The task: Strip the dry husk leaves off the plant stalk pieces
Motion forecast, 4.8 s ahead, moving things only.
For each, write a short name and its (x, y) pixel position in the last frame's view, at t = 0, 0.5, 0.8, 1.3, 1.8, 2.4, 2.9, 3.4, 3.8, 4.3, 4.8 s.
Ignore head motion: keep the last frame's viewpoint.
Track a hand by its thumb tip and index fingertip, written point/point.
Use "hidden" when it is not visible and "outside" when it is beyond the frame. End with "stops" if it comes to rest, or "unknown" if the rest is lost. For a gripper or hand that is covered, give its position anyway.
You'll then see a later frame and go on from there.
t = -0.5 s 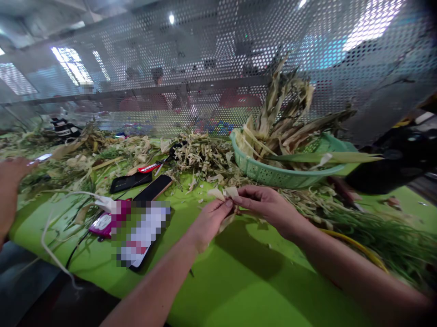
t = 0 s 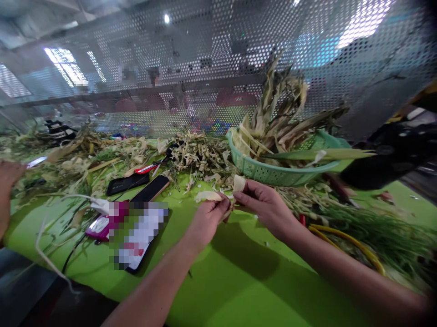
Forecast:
small stalk piece with pale dry husk leaves: (229, 198) (226, 197) (223, 193) (219, 192) (219, 194) (220, 194) (223, 198) (227, 197) stops
left hand: (231, 198)/(233, 208) (230, 199)/(231, 201) (228, 196)/(225, 197) (220, 192)/(217, 193) (222, 192)/(220, 203) (221, 193)/(220, 199) (228, 202)/(227, 204) (233, 202)/(233, 203) (234, 205)/(231, 207) (236, 205)/(232, 206) (232, 201)/(231, 206)
right hand: (233, 193)/(237, 199) (232, 196)/(235, 202) (235, 194)/(239, 193) (228, 202)/(232, 207) (229, 201)/(230, 203) (231, 200)/(235, 204) (229, 201)/(232, 203) (233, 195)/(230, 195) (233, 194)/(234, 194) stops

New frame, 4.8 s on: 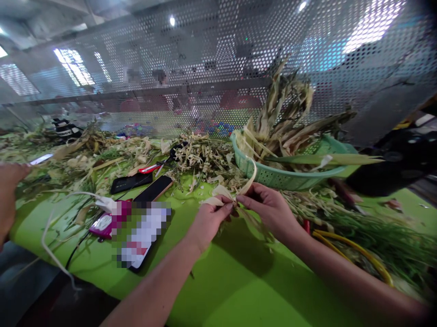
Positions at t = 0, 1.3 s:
small stalk piece with pale dry husk leaves: (232, 199) (223, 196)
left hand: (236, 204)/(235, 208) (227, 196)/(229, 201)

